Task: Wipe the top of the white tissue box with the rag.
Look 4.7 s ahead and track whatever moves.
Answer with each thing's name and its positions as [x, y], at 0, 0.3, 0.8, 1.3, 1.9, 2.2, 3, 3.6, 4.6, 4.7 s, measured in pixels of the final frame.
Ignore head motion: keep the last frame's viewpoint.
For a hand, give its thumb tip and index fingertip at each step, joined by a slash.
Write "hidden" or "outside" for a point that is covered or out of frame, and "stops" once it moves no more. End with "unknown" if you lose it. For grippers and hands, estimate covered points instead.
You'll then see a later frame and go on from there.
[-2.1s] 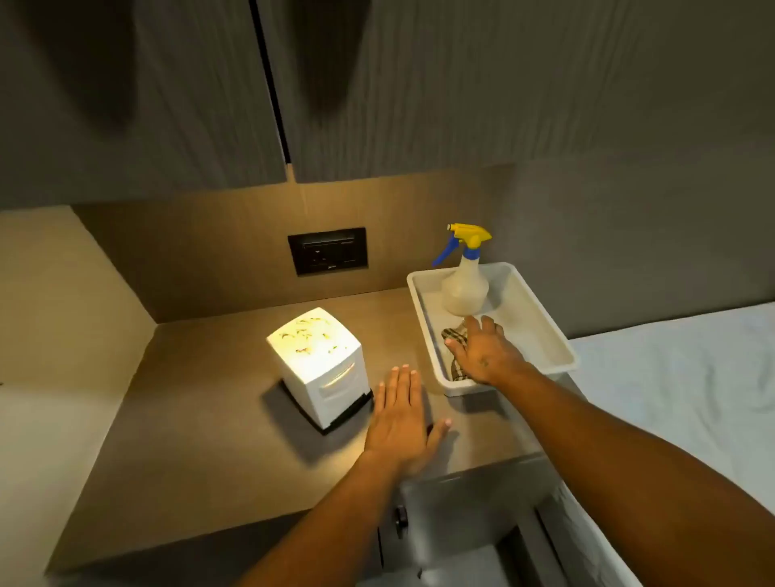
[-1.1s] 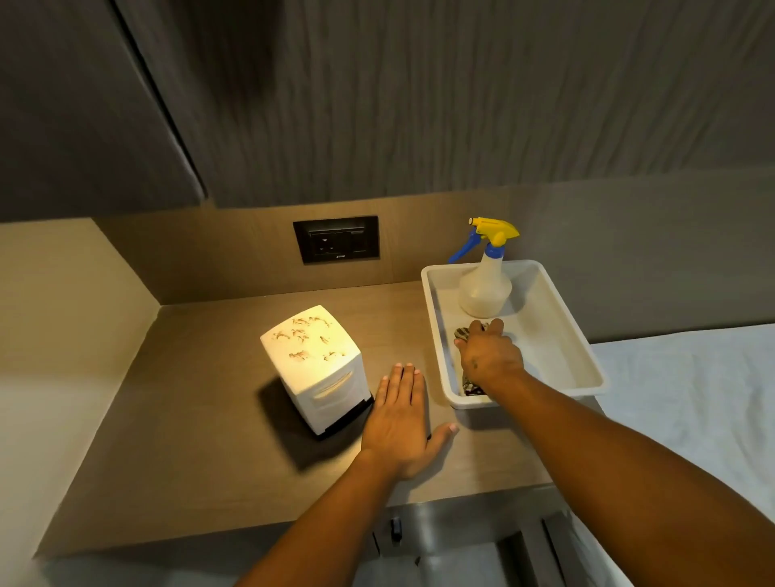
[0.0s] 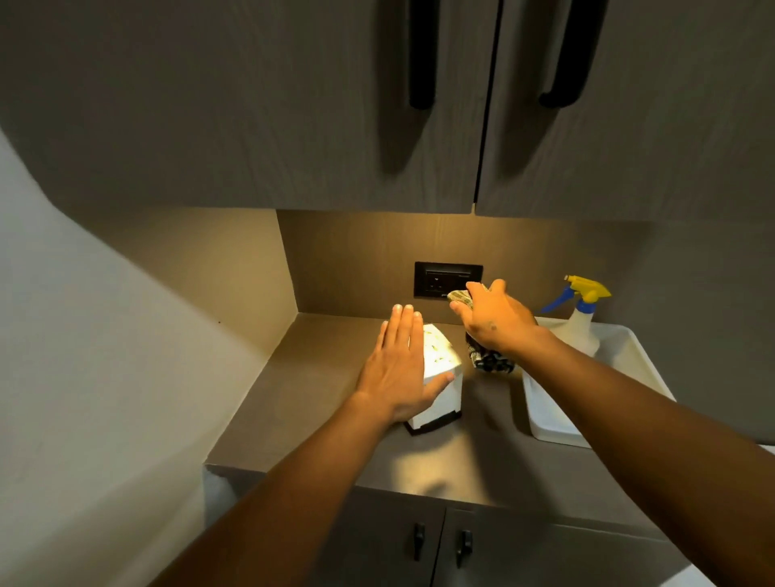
checkered rag: [483, 341] [458, 350] [451, 372] [461, 374] [445, 364] [456, 363] [439, 364] [434, 358] [436, 355] [426, 351]
white tissue box: [436, 376] [436, 376] [417, 371] stops
left hand: [455, 373]/[415, 310] [430, 401]/[379, 327] [433, 405]/[392, 343] stops
right hand: [456, 302]/[471, 285] [429, 306]/[444, 293] [443, 330]/[453, 325] [448, 332]/[459, 327] [424, 332]/[435, 331] [434, 329]/[445, 328] [415, 335]/[423, 326] [410, 333]/[420, 317] [410, 327]/[413, 317] [401, 327]/[402, 320]

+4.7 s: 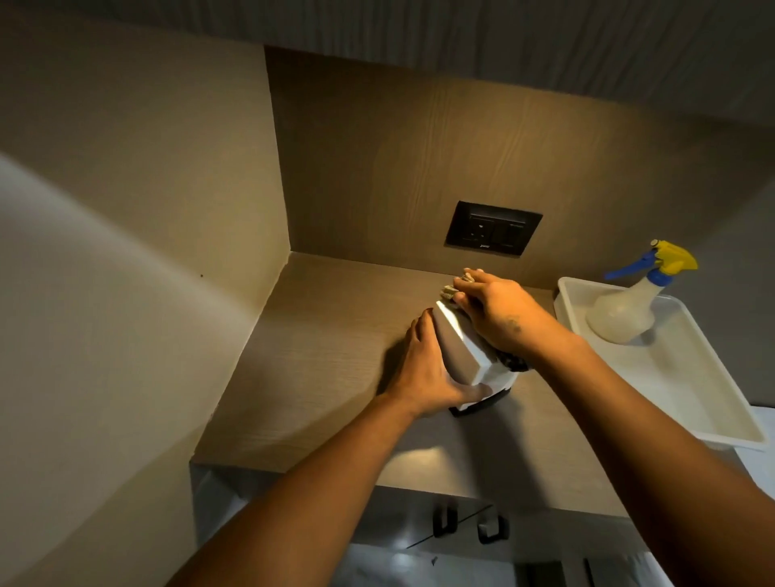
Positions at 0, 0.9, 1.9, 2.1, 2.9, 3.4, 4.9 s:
checkered rag: [487, 327] [515, 358] [506, 357] [504, 357] [491, 362] [489, 353] [546, 412]
left hand: [494, 393]/[438, 313] [494, 394]/[437, 313] [494, 389]/[437, 309] [493, 394]/[434, 313] [491, 389]/[438, 310] [498, 387]/[445, 309] [510, 302]/[469, 259]
right hand: [456, 292]/[451, 282] [499, 317]/[499, 292] [499, 311]/[496, 295] [486, 315]/[482, 305] [454, 309]/[452, 303] [460, 303]/[455, 297] [570, 384]/[536, 382]

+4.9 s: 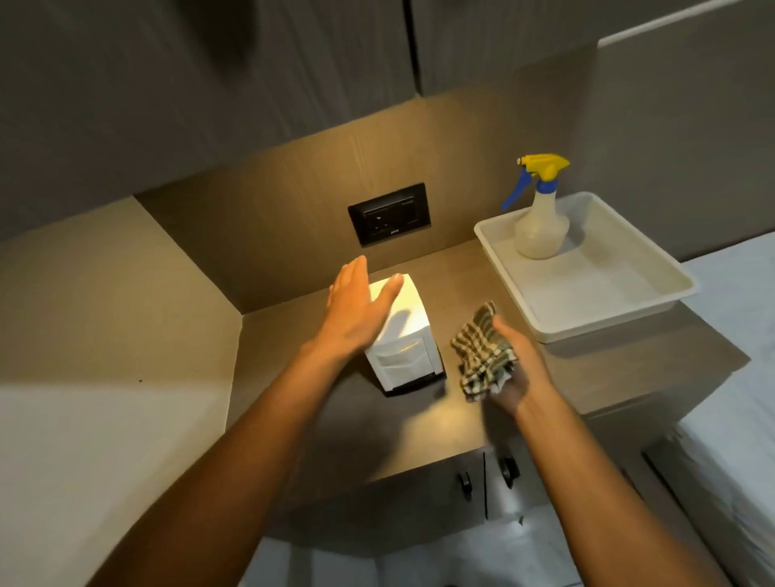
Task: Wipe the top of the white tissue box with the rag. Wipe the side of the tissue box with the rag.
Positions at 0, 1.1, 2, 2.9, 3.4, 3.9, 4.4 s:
checkered rag: [483, 353] [475, 333] [427, 348] [424, 329] [425, 333] [442, 386] [433, 333]
left hand: [401, 279]/[362, 256] [394, 286]/[376, 275] [395, 286]/[376, 269] [394, 287]/[378, 269] [396, 287]/[382, 276] [396, 288]/[382, 282] [398, 287]/[383, 275]
right hand: [487, 320]/[468, 331] [496, 304]/[466, 306] [437, 310]/[437, 296] [427, 290]/[423, 273] [427, 295]/[424, 278] [444, 346]/[440, 334] [431, 296]/[424, 288]

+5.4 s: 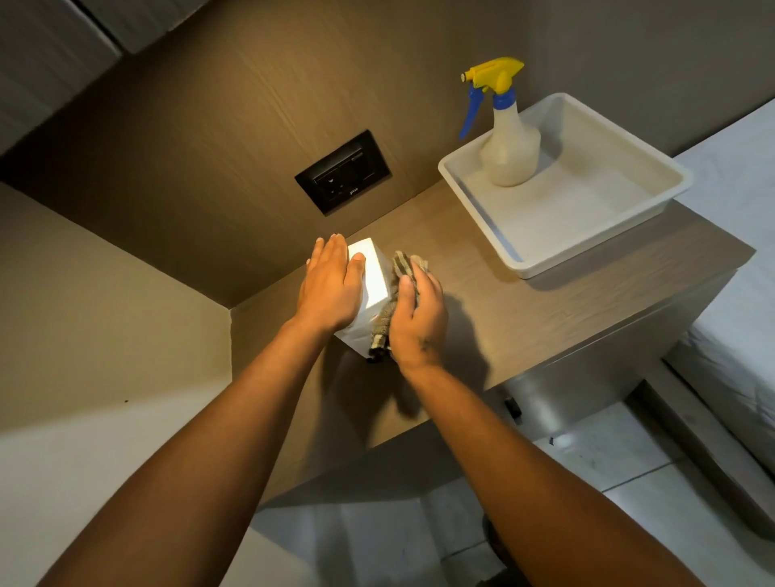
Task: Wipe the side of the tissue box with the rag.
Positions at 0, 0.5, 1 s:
checkered rag: [392, 305] [390, 309] [406, 280]
right hand: [409, 279]/[413, 260] [412, 278]/[415, 261] [394, 245]/[387, 242]

